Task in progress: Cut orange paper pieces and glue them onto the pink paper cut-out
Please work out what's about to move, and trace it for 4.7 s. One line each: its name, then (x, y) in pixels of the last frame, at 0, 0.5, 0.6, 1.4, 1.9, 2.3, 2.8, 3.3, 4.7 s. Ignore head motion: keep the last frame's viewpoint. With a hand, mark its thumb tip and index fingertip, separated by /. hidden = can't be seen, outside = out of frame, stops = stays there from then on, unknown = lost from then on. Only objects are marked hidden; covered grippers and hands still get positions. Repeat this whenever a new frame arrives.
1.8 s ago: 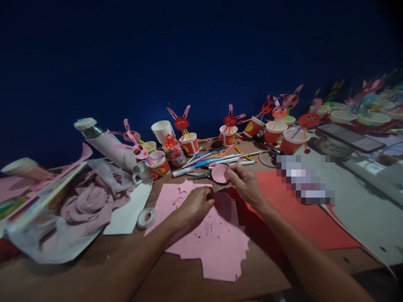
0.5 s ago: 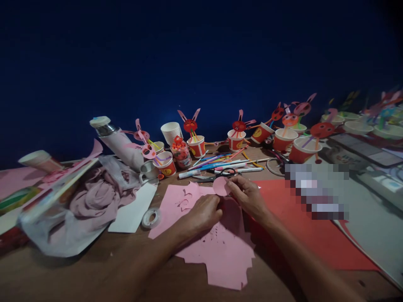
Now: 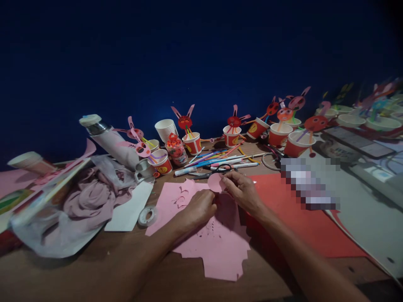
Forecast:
pink paper circle: (216, 182) (215, 183) (215, 183) (201, 213) stops
small orange paper oval: hidden hidden (204, 208) (193, 208) (197, 211) (197, 209) stops
left hand: (212, 206)/(216, 205) (211, 206)/(213, 207) (204, 204)/(204, 206) (191, 205)/(188, 207) (196, 208)/(194, 210) (194, 207)/(201, 214) (196, 210)/(195, 219) (197, 210)/(194, 218) (196, 227)/(203, 212)
right hand: (224, 179)/(223, 184) (224, 179)/(222, 184) (224, 179)/(223, 185) (210, 199)/(206, 204) (204, 208)/(205, 214) (212, 203)/(213, 210) (212, 206)/(215, 214) (213, 202)/(215, 208) (214, 207)/(215, 212)

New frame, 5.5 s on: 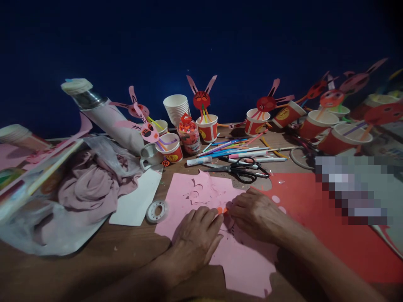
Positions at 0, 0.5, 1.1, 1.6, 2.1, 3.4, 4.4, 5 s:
left hand: (219, 233)/(225, 218) (221, 235)/(225, 218) (223, 236)/(225, 219) (223, 236)/(225, 219) (219, 233)/(222, 217) (218, 233)/(224, 219) (213, 232)/(218, 225) (214, 230)/(219, 223)
right hand: (236, 214)/(234, 217) (236, 212)/(233, 214) (236, 210)/(230, 210) (235, 215)/(232, 217) (235, 215)/(231, 216) (238, 203)/(235, 206) (240, 198)/(234, 200) (228, 215)/(222, 214)

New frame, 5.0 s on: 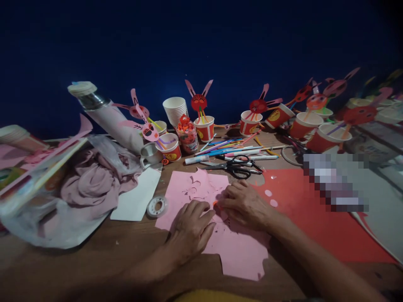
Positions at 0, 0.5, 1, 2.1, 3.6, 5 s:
left hand: (212, 221)/(216, 215) (211, 221)/(216, 214) (213, 220)/(217, 209) (213, 220)/(217, 210) (207, 218)/(208, 225) (214, 193)/(207, 196)
right hand: (225, 207)/(219, 207) (224, 209)/(218, 208) (225, 209)/(220, 209) (240, 181)/(233, 180) (218, 203)/(219, 208) (231, 175)/(228, 179)

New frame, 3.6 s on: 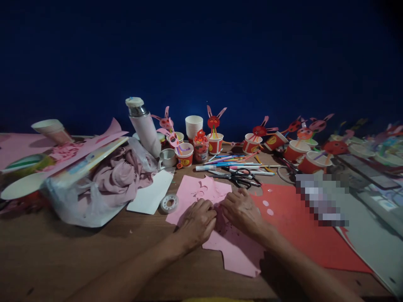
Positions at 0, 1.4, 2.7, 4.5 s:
small orange paper oval: hidden (219, 201) (205, 191) (207, 182)
black-handled scissors: (233, 177) (233, 177) (234, 190) (235, 194)
left hand: (214, 216)/(215, 223) (224, 193)/(216, 197) (209, 185)/(205, 187) (219, 185)/(209, 182)
right hand: (224, 205)/(224, 210) (237, 182)/(233, 185) (237, 195)/(227, 182) (234, 198)/(230, 190)

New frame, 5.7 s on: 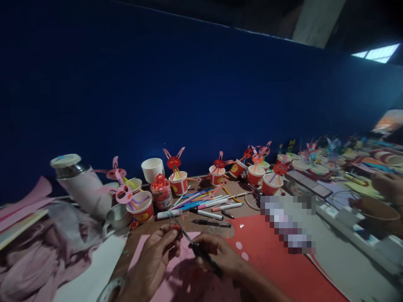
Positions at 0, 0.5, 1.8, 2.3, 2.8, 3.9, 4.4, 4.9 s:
small orange paper oval: (176, 228) (163, 249) (163, 251) (164, 250) (161, 250) (160, 249) (162, 246) (164, 249)
black-handled scissors: (196, 247) (194, 243) (190, 251) (185, 262) (205, 224) (199, 234) (199, 229) (198, 236)
left hand: (180, 232)/(175, 229) (167, 245)/(162, 249) (166, 250)/(159, 251) (166, 253)/(161, 252) (165, 252)/(161, 249) (164, 249)/(160, 249) (169, 248)/(163, 250) (168, 249)/(163, 251)
right hand: (194, 263)/(191, 250) (197, 252)/(194, 256) (195, 257)/(189, 264) (190, 273)/(190, 276) (205, 233)/(201, 225) (214, 240)/(203, 228) (211, 237)/(203, 222) (210, 243)/(201, 233)

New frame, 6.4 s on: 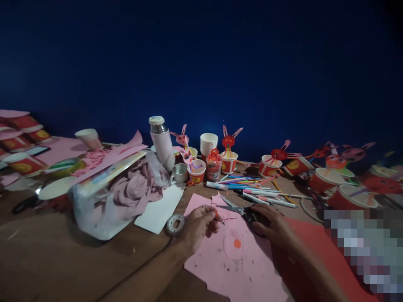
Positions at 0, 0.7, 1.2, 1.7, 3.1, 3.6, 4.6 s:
small orange paper oval: (215, 211) (215, 213) (217, 215) (224, 222) (221, 225) (217, 221) (222, 223)
left hand: (217, 213)/(215, 214) (218, 213)/(213, 212) (220, 216)/(216, 214) (225, 222)/(222, 223) (223, 227)/(222, 227) (220, 221)/(218, 217) (224, 226)/(221, 224)
right hand: (256, 221)/(248, 209) (280, 201)/(277, 201) (288, 199)/(283, 201) (270, 207)/(266, 206) (259, 211)/(256, 212) stops

